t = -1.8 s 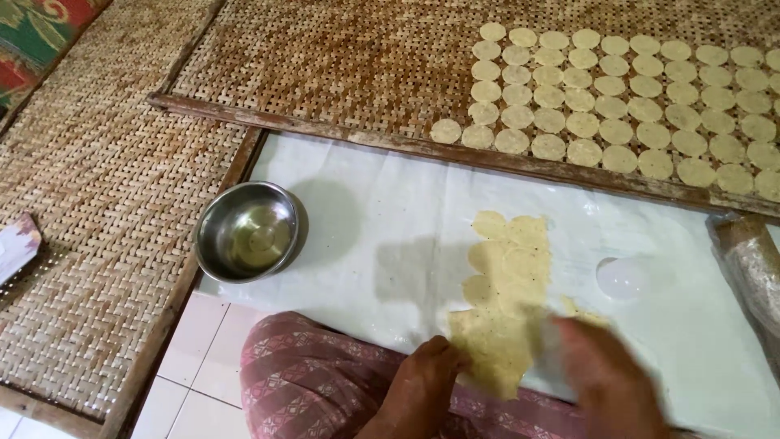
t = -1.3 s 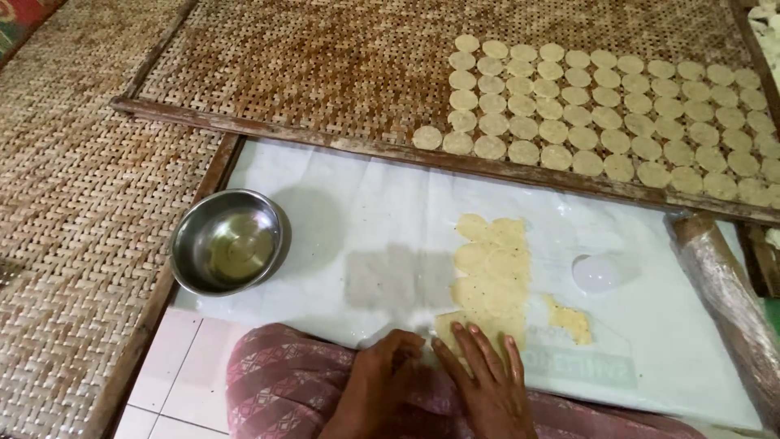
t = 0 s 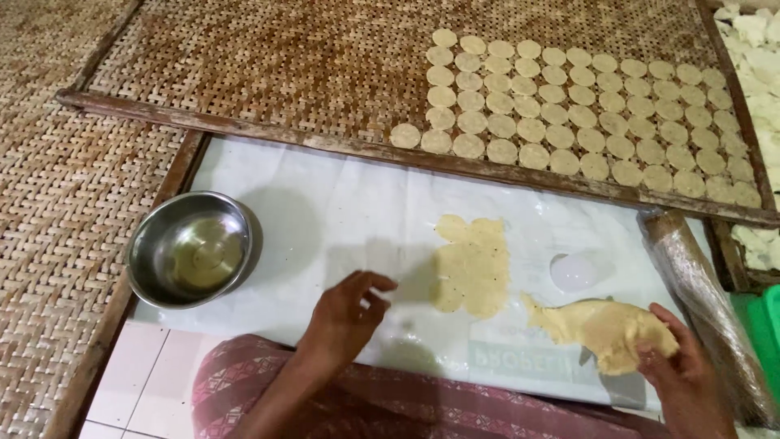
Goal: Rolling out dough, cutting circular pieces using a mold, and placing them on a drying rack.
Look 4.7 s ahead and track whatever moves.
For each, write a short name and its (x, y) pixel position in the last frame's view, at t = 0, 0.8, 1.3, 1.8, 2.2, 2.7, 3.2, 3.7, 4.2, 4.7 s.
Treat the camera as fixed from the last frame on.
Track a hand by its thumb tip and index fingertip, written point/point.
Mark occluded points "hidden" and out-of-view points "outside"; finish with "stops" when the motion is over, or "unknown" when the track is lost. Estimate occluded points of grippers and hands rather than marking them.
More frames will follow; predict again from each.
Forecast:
leftover dough sheet: (607, 332) (564, 305) stops
white round plastic mold: (573, 271) (574, 269) (574, 267) (485, 217) (472, 217) (473, 217) (473, 217) (479, 215) (546, 200) hidden
left hand: (382, 301)/(391, 282) (371, 242)/(383, 232) (372, 240)/(382, 231) (373, 244)/(382, 233) (367, 255)/(381, 236) (365, 259)/(381, 238) (362, 264)/(382, 243) (363, 266)/(384, 246) (367, 263)/(387, 250) (371, 253)/(385, 242)
right hand: (642, 347)/(654, 316) (530, 228)/(505, 205) (581, 284)/(582, 246) (491, 238)/(482, 203) (485, 238)/(469, 205) (482, 238)/(472, 202) (483, 237)/(479, 203) (479, 233)/(493, 201) (555, 232)/(555, 191) (516, 226)/(498, 210)

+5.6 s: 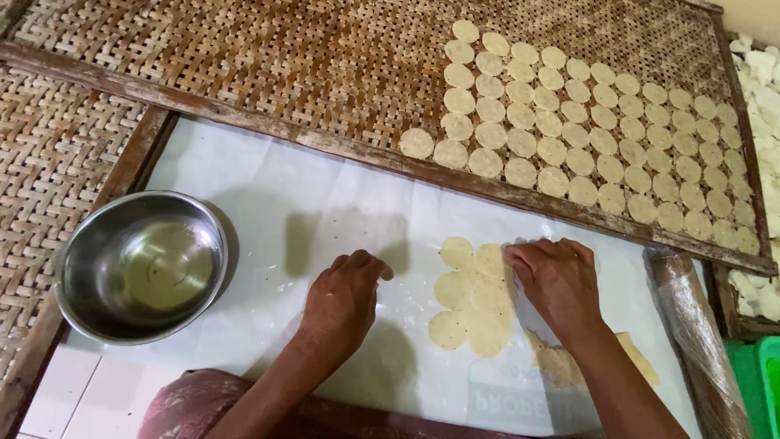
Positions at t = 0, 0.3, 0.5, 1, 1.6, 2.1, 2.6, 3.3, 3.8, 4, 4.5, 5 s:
thin dough trimming strip: hidden hidden hidden hidden (511, 278) (513, 285) (529, 299) (524, 302) (510, 315) (511, 320) (522, 322) (579, 344)
right hand: (512, 264)/(511, 254) (522, 264)/(526, 261) (537, 275)/(536, 274) (519, 285)/(520, 268) (515, 291)/(520, 285) (521, 291)/(518, 280) (546, 298)/(548, 294) (546, 305)/(530, 289) (518, 319)/(517, 305) (517, 322)/(521, 318) (538, 331)/(540, 323) (590, 350)/(589, 345)

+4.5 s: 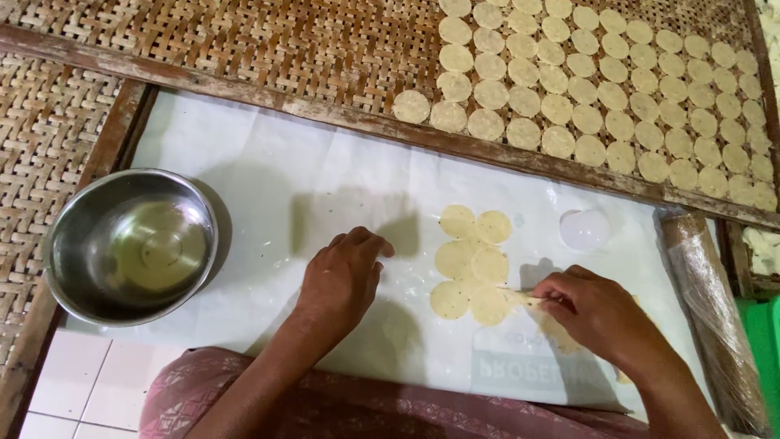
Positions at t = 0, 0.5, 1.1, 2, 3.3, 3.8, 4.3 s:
thin dough trimming strip: (522, 296) (580, 316) (586, 315) hidden hidden hidden hidden
right hand: (537, 305)/(540, 296) (591, 322)/(591, 317) (619, 310)/(596, 302) (529, 274)/(510, 254) (496, 249)/(499, 236) (510, 255)/(514, 247) (492, 255)/(504, 252)

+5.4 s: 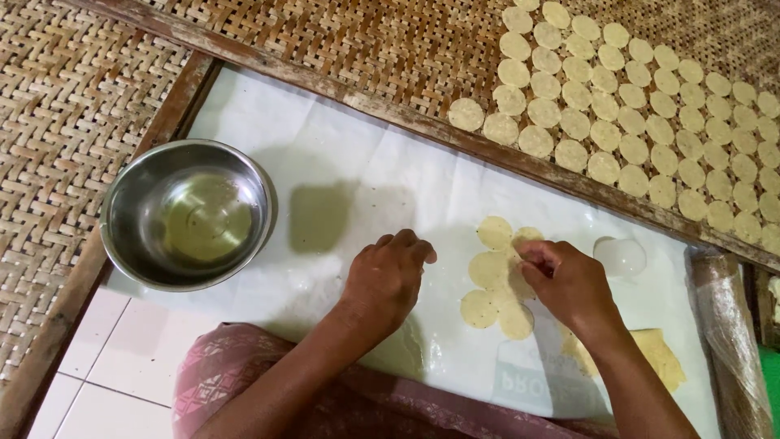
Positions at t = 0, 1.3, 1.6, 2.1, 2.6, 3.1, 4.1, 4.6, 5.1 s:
right hand: (522, 267)/(523, 249) (540, 276)/(534, 266) (533, 309)/(535, 298) (502, 305)/(483, 285) (513, 307)/(510, 290) (501, 306)/(492, 288) (507, 305)/(507, 292) (566, 313)/(570, 305) (626, 345)/(632, 341)

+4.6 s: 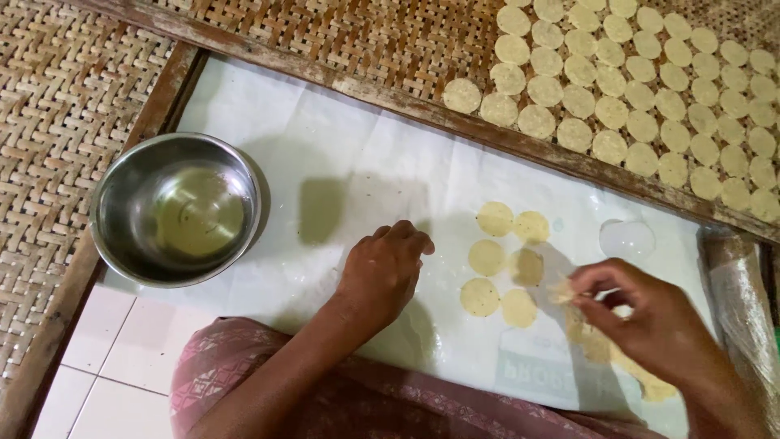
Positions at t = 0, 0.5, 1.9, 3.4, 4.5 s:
leftover dough sheet: (609, 351) (609, 351) (660, 337) (660, 349) (661, 417)
right hand: (572, 305)/(576, 295) (636, 335)/(643, 331) (592, 340)/(598, 325) (666, 344)/(676, 341) (640, 289)/(617, 280)

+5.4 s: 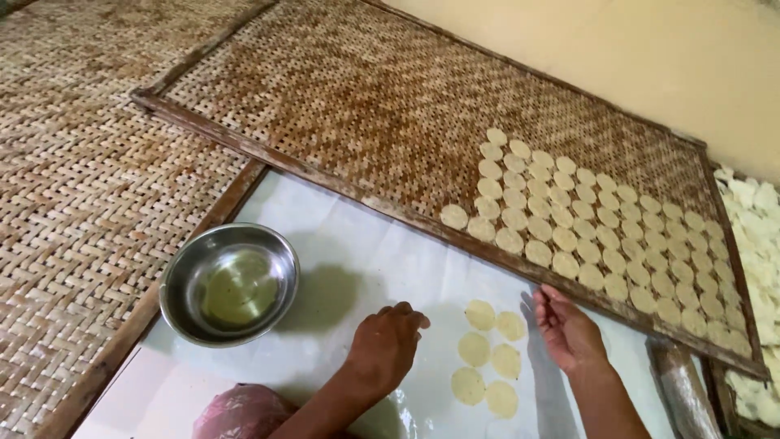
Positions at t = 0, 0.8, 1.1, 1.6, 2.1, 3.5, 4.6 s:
round dough piece: (501, 398) (501, 398) (501, 398) (501, 398) (501, 398) (504, 392) (522, 387)
right hand: (554, 298)/(544, 287) (558, 286)/(550, 276) (628, 277)/(606, 283) (603, 314)/(599, 307) (558, 328)/(555, 335) (517, 394)/(525, 392) (545, 376)/(528, 376)

